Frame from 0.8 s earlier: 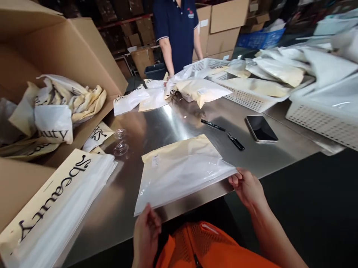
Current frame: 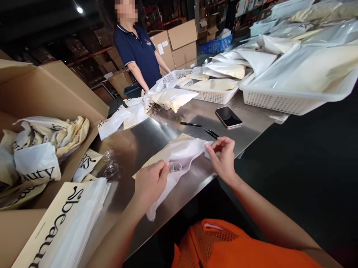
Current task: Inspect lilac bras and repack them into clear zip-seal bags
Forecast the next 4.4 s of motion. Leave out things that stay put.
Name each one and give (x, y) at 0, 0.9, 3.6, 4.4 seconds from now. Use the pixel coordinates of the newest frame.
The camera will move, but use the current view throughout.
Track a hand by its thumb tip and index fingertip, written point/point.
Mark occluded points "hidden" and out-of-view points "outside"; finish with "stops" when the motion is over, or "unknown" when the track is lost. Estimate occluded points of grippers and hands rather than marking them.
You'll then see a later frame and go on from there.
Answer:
clear zip-seal bag with cream edge: (175, 164) (185, 165) (171, 163) (139, 184)
lilac bra: (179, 165) (183, 175) hidden (169, 146)
left hand: (165, 165)/(161, 179) (172, 164)/(171, 171) (146, 169)/(139, 164) (137, 175)/(124, 161)
right hand: (207, 147)/(218, 143) (165, 170)/(167, 176) unknown

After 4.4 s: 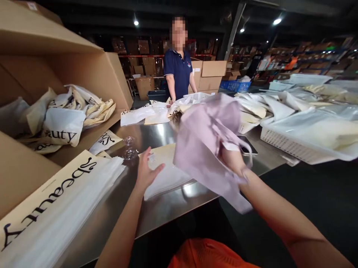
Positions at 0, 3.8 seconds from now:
clear zip-seal bag with cream edge: (167, 170) (179, 156)
lilac bra: (210, 145) (187, 185)
left hand: (162, 163)/(150, 148) (95, 196)/(103, 205)
right hand: (216, 130)/(209, 131) (257, 176)/(262, 170)

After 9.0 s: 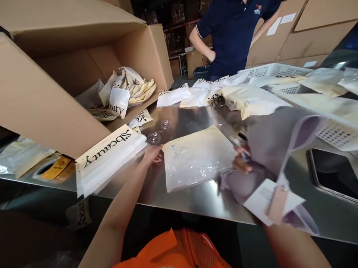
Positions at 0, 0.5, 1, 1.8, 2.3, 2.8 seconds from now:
clear zip-seal bag with cream edge: (199, 158) (202, 158) (205, 159) (194, 150) (199, 151) (191, 158)
lilac bra: hidden (171, 179) hidden hidden hidden (195, 169)

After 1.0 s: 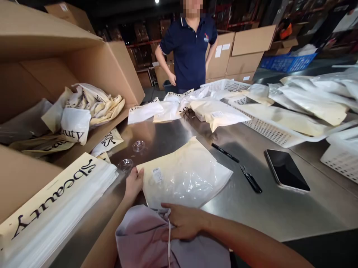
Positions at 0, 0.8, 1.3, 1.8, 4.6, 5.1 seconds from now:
clear zip-seal bag with cream edge: (186, 177) (173, 169) (179, 169) (172, 180) (167, 185) (167, 191)
left hand: (143, 169)/(142, 173) (190, 147)/(186, 148) (189, 147)/(189, 151) (187, 145)/(187, 148) (158, 217)/(162, 216) (167, 215)/(166, 216)

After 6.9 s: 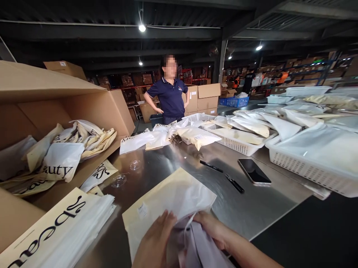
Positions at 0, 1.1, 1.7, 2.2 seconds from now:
clear zip-seal bag with cream edge: (171, 203) (180, 203) (181, 197) (175, 204)
lilac bra: (190, 244) hidden (182, 211) (176, 209)
left hand: (163, 234)/(175, 217) (165, 238)/(168, 218) (158, 215)/(155, 201) (198, 257)/outside

